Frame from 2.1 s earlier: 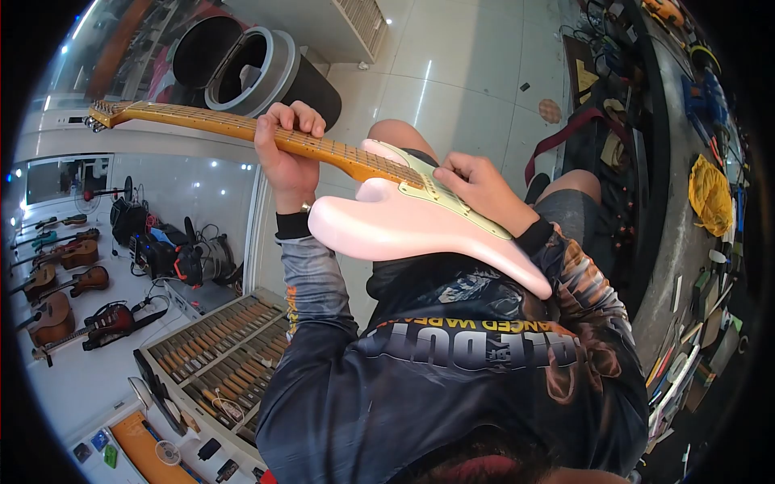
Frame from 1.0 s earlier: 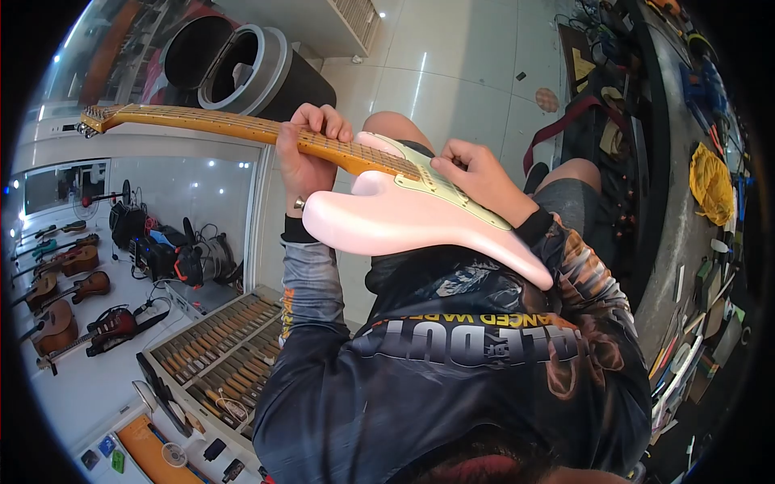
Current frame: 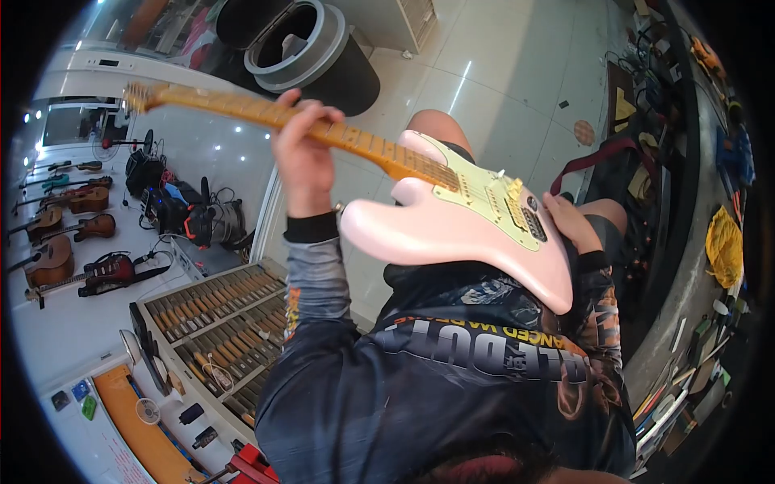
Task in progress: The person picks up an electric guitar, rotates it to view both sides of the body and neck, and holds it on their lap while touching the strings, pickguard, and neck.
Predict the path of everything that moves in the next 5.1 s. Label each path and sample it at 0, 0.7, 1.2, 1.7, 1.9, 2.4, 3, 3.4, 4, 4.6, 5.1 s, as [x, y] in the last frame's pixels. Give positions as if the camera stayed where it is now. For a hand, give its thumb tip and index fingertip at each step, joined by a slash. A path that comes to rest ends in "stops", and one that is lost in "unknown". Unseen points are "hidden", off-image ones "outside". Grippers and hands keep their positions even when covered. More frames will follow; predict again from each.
pink electric guitar: [463, 200] [483, 198] [458, 199] [467, 188] [472, 183] [477, 181] [480, 189] [477, 188] [479, 180] [472, 174] [470, 179]
left hand: [309, 110]/[296, 95] [213, 180]/[229, 165] [224, 174]/[235, 165] [258, 161]/[269, 155] [290, 160]/[301, 157] [380, 182]/[369, 148] [407, 190]/[418, 162] [405, 197]/[419, 163] [405, 193]/[419, 158] [409, 191]/[411, 160] [413, 211]/[407, 178]
right hand: [544, 188]/[540, 198] [637, 168]/[612, 152] [662, 177]/[628, 158] [640, 167]/[616, 160] [613, 160]/[593, 159] [604, 149]/[582, 154] [618, 160]/[596, 164] [604, 161]/[594, 163] [612, 157]/[602, 163] [587, 141]/[579, 149] [578, 126]/[571, 132]

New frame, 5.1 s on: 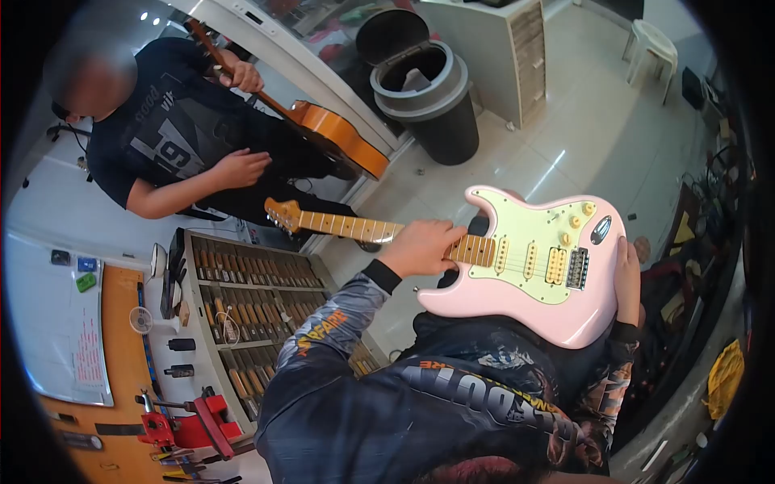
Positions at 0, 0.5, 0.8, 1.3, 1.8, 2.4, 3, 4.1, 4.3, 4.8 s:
left hand: [454, 266]/[460, 236] [454, 280]/[456, 247] [454, 280]/[455, 248] [461, 275]/[464, 243] [464, 267]/[474, 235] [470, 262]/[480, 231] stops
right hand: [624, 238]/[617, 243] [618, 223]/[613, 230] [617, 228]/[611, 234] [626, 248]/[609, 245] [623, 269]/[613, 266] [632, 270]/[618, 271] stops

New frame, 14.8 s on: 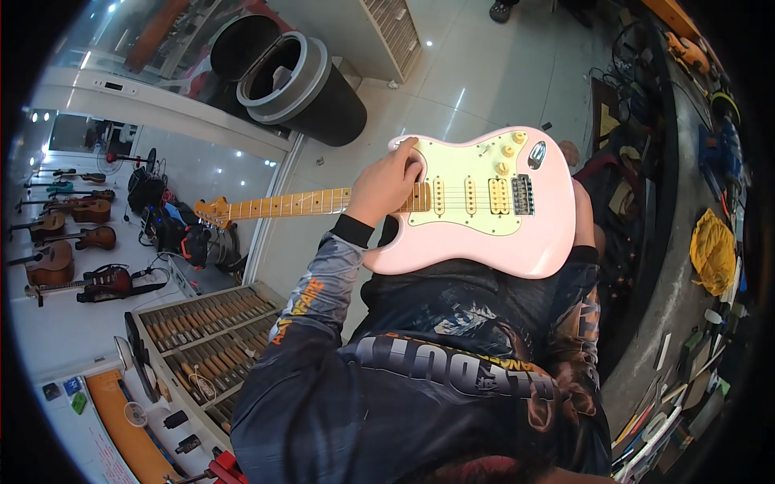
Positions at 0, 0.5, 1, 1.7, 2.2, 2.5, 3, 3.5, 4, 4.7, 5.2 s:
right hand: [567, 182]/[556, 178] [570, 180]/[560, 181] [572, 179]/[561, 181] [570, 180]/[555, 180] [577, 179]/[562, 179] [584, 177]/[562, 177] [585, 173]/[562, 174] [569, 175]/[551, 170] [570, 179]/[556, 171] [579, 176]/[559, 173] [579, 176]/[559, 172]

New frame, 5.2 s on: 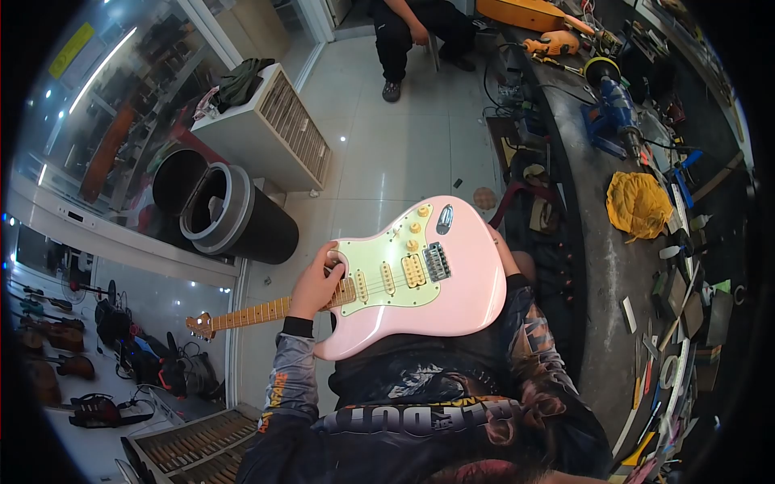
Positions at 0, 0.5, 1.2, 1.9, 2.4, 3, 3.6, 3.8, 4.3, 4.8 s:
right hand: [481, 220]/[464, 224] [481, 220]/[464, 224] [476, 226]/[465, 221] [475, 230]/[466, 221] [478, 227]/[466, 223] [492, 216]/[478, 229] [490, 217]/[484, 228] stops

